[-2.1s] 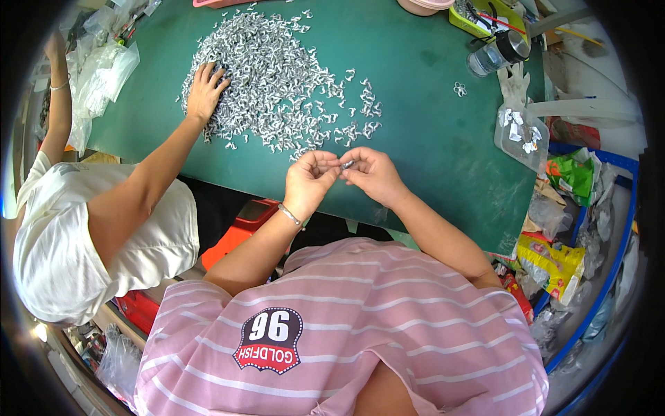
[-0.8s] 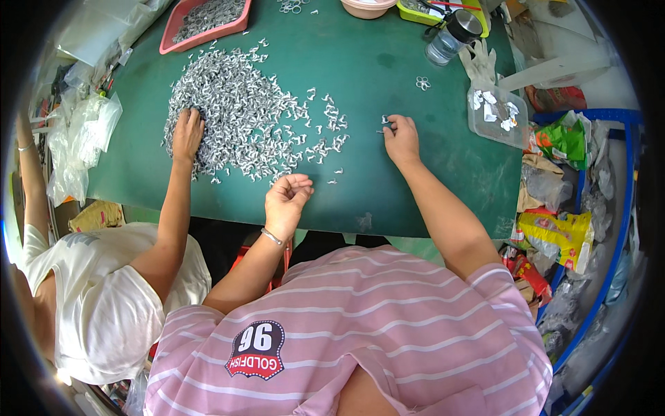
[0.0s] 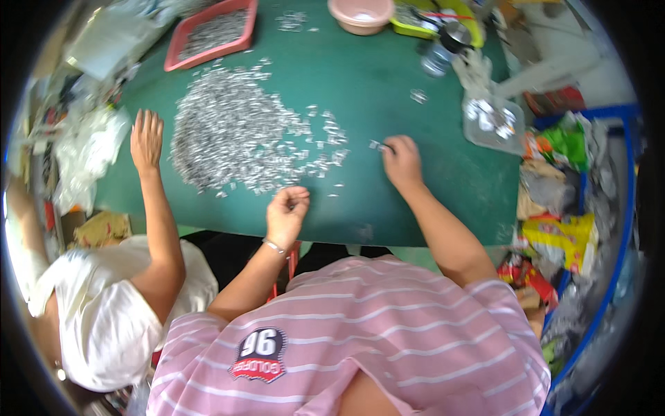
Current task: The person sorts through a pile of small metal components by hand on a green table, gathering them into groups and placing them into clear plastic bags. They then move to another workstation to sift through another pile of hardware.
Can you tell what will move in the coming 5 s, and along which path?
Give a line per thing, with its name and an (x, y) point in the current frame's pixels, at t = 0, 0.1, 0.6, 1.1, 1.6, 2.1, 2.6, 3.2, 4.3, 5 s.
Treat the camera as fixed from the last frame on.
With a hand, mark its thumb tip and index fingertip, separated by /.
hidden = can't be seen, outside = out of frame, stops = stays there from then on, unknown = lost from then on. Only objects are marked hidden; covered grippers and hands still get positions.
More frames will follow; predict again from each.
left hand: (307, 199)/(306, 191) (294, 193)/(290, 183) (240, 125)/(223, 111) (276, 149)/(266, 124) (298, 154)/(299, 149) (318, 139)/(314, 134) (304, 181)/(301, 175) (296, 209)/(293, 203) (309, 50)/(317, 51) (349, 11)/(352, 14)
right hand: (388, 148)/(389, 146) (402, 164)/(403, 159) (418, 226)/(418, 220) (413, 215)/(412, 210) (416, 220)/(415, 215) (421, 225)/(420, 220) (344, 152)/(338, 146) (374, 186)/(372, 178) (472, 257)/(473, 252) (432, 312)/(434, 309)

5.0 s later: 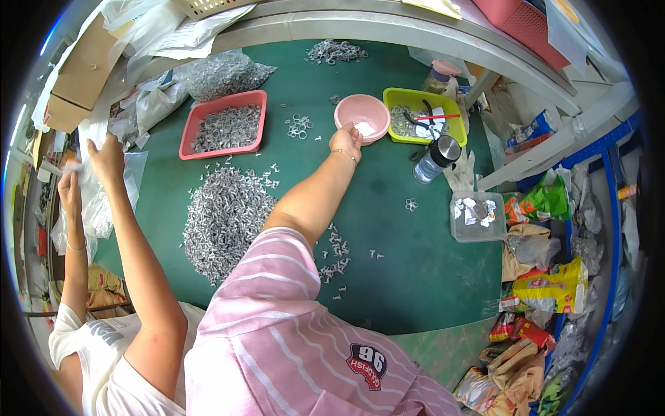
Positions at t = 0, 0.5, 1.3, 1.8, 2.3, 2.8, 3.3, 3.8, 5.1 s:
clear plastic bag with small metal parts: hidden hidden hidden (340, 82) (340, 82) (366, 126) (334, 87) (393, 188) (460, 327)
left hand: (348, 121)/(350, 123) (361, 204)/(364, 204) (361, 231)/(364, 232) (352, 249)/(355, 250) (363, 173)/(317, 159) (359, 150)/(360, 145) (340, 107)/(348, 99) (388, 205)/(398, 196) (365, 285)/(364, 275)

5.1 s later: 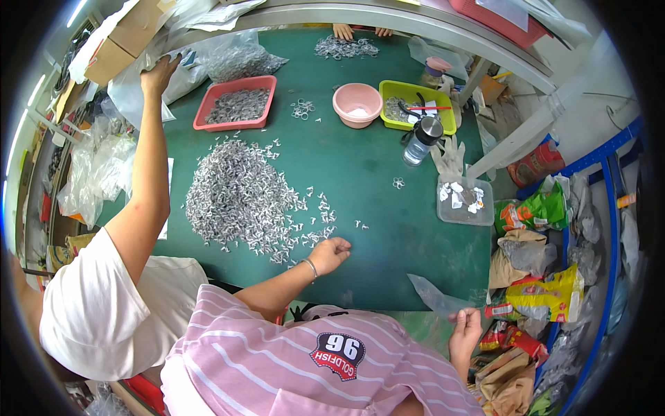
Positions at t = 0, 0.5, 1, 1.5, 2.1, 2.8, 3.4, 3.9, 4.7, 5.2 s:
clear plastic bag with small metal parts: (439, 297) (467, 325) (480, 330) (470, 336) (449, 337) (445, 336) stops
left hand: (349, 254)/(349, 246) (352, 292)/(350, 265) (344, 293)/(341, 268) (337, 280)/(336, 269) (285, 226)/(282, 216) (295, 214)/(292, 213) (292, 213)/(290, 205) (310, 226)/(310, 223) (338, 264)/(338, 258) (317, 262)/(315, 258)
right hand: (463, 311)/(461, 315) (490, 333)/(487, 335) (505, 332)/(503, 332) (504, 339)/(501, 340) (488, 347)/(486, 348) (484, 348)/(482, 349) (481, 351)/(480, 351) (480, 349)/(479, 348) (476, 350)/(476, 349) (475, 352)/(475, 351)

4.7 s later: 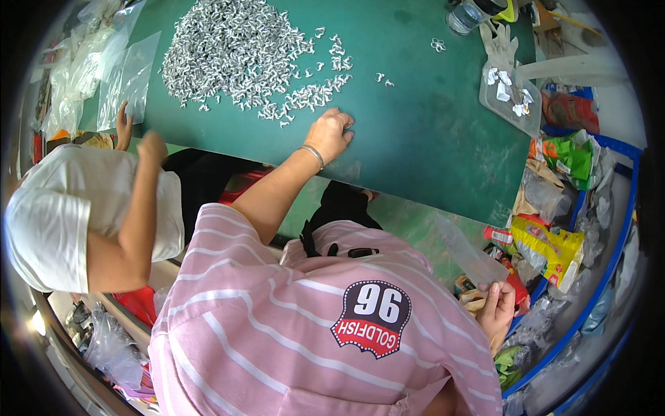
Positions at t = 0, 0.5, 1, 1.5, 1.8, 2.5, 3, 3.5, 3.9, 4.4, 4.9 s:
clear plastic bag with small metal parts: (470, 255) (467, 255) (467, 254) (468, 251) (467, 249) (464, 246) (466, 247) (468, 236) (466, 246) (464, 240) (469, 239)
left hand: (348, 128)/(349, 121) (320, 123)/(319, 118) (347, 142)/(344, 140) (315, 121)/(313, 115) (322, 125)/(320, 124) (334, 116)/(330, 112) (341, 123)/(340, 110) (314, 107)/(310, 93) (305, 104)/(300, 101) (306, 120)/(310, 120) (299, 107)/(296, 99)

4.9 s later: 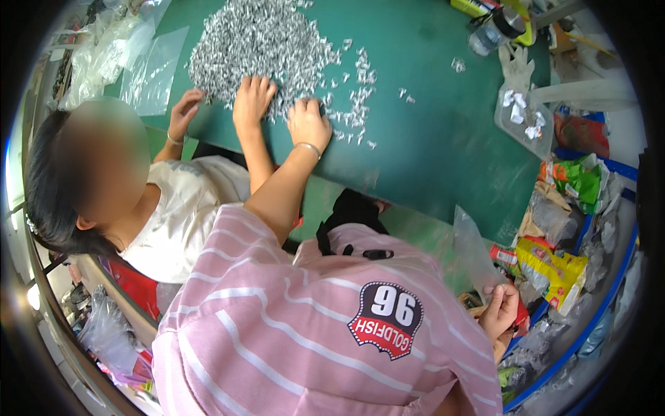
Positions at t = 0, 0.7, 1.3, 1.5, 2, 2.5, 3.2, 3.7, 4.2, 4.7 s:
clear plastic bag with small metal parts: (476, 253) (492, 153) (413, 14) (410, 12) outside outside outside outside stops
left hand: (321, 115)/(319, 106) (345, 145)/(344, 133) (297, 191)/(292, 182) (291, 202)/(287, 193) (301, 212)/(296, 205) (299, 232)/(294, 226) (300, 260)/(296, 257) (304, 284)/(302, 283) (298, 264)/(295, 262) (311, 240)/(305, 237)
right hand: (499, 288)/(498, 288) (532, 148)/(533, 152) (425, 20)/(435, 13) (415, 31)/(421, 14) outside outside outside outside outside (450, 152)/(455, 132)

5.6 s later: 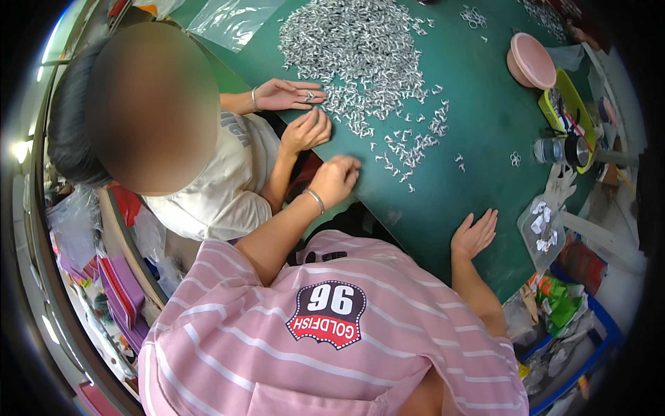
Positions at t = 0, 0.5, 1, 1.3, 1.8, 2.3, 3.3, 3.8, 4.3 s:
small bent metal piece: hidden hidden hidden hidden hidden (370, 143) (412, 157) (428, 159) (431, 162)
left hand: (354, 173)/(356, 167) (310, 105)/(309, 103) (358, 126)/(360, 117) (364, 151)/(362, 144) (370, 137)/(370, 131) (370, 146)/(373, 140) (409, 158)/(408, 153) (420, 163)/(422, 156) (422, 166)/(425, 160)

